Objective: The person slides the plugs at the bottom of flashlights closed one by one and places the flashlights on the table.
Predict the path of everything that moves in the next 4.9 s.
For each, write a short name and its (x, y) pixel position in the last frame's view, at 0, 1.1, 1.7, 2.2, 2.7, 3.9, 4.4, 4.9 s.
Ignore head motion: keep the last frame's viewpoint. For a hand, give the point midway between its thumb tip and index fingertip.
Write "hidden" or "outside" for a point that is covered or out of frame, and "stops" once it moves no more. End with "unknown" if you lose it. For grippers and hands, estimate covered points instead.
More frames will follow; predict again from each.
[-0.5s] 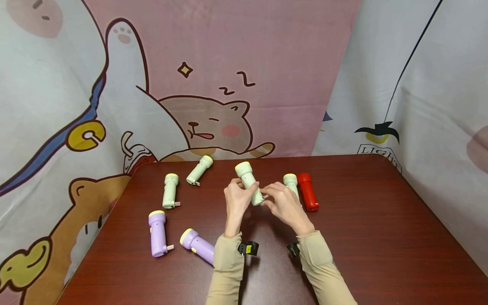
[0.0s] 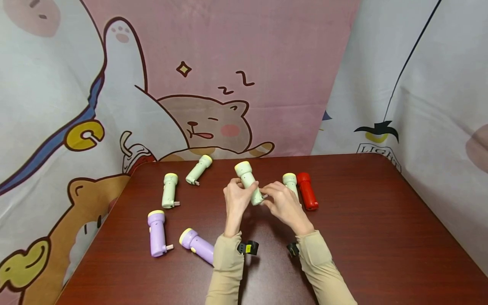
pale green flashlight: (249, 183) (249, 183) (250, 183) (250, 183) (254, 183) (271, 191) stops
left hand: (253, 182) (253, 182) (254, 182) (255, 183) (258, 182) (276, 192) stops
right hand: (264, 198) (263, 198) (261, 198) (262, 199) (268, 198) (293, 199) stops

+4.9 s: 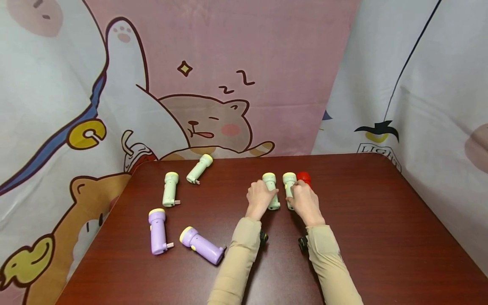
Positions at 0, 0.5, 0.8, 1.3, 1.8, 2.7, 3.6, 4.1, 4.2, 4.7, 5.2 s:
purple flashlight: (201, 245) (201, 245) (201, 245) (207, 249) (208, 239) (218, 204) (236, 190) (242, 189) stops
left hand: (275, 192) (244, 200) (214, 214) (197, 232) (202, 233) (220, 202) (238, 186) (244, 184) stops
right hand: (291, 197) (292, 197) (292, 196) (292, 196) (292, 197) (292, 198) (280, 189) (260, 199) stops

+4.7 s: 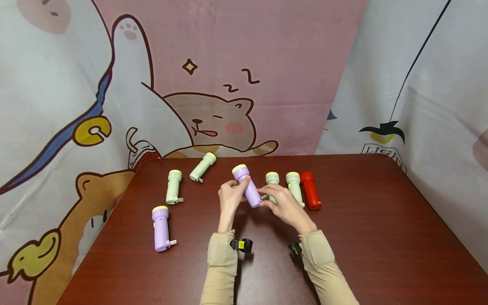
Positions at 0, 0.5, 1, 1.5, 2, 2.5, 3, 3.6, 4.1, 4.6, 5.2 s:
purple flashlight: (247, 186) (248, 185) (248, 185) (249, 185) (249, 185) (249, 186) (250, 186) (251, 184) (255, 188) (258, 191) (259, 191)
left hand: (249, 182) (250, 182) (250, 182) (251, 182) (251, 182) (251, 181) (252, 181) (253, 180) (258, 186) (262, 188) (258, 189)
right hand: (261, 199) (261, 198) (261, 198) (261, 198) (261, 197) (261, 198) (262, 198) (268, 193) (275, 197) stops

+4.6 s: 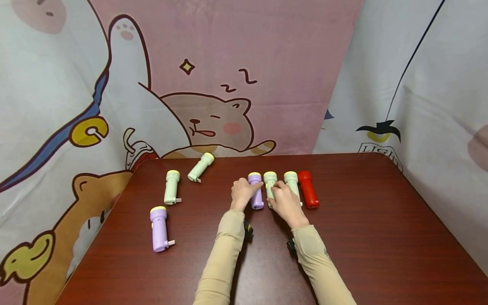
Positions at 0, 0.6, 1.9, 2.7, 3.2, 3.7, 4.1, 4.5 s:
purple flashlight: (159, 230) (159, 230) (160, 223) (160, 225) (160, 222) (176, 205) (197, 194) (213, 188)
left hand: (260, 187) (256, 188) (155, 217) (157, 224) (157, 221) (177, 204) (199, 194) (214, 184)
right hand: (272, 196) (272, 197) (272, 197) (272, 197) (272, 197) (272, 196) (270, 194) (262, 191)

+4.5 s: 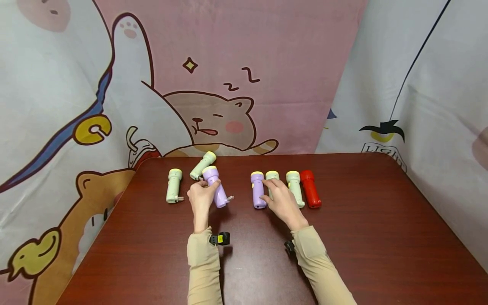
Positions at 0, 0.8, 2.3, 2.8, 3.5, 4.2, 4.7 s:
purple flashlight: (216, 187) (236, 183) (241, 182) (241, 183) (243, 183) (242, 183) (238, 186)
left hand: (216, 183) (237, 179) (243, 180) (244, 180) (246, 181) (245, 181) (242, 184)
right hand: (264, 190) (249, 197) (252, 195) (253, 196) (254, 196) (252, 197) (267, 188)

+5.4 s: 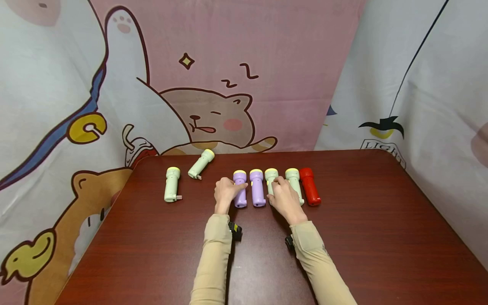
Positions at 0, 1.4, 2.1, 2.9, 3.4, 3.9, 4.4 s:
pale green flashlight: (172, 185) (174, 180) (174, 183) (181, 180) (194, 177) (216, 176) (232, 176)
left hand: (244, 188) (174, 175) (173, 185) (184, 181) (195, 177) (217, 175) (235, 174)
right hand: (273, 192) (273, 192) (273, 192) (273, 192) (273, 192) (268, 185) (256, 186)

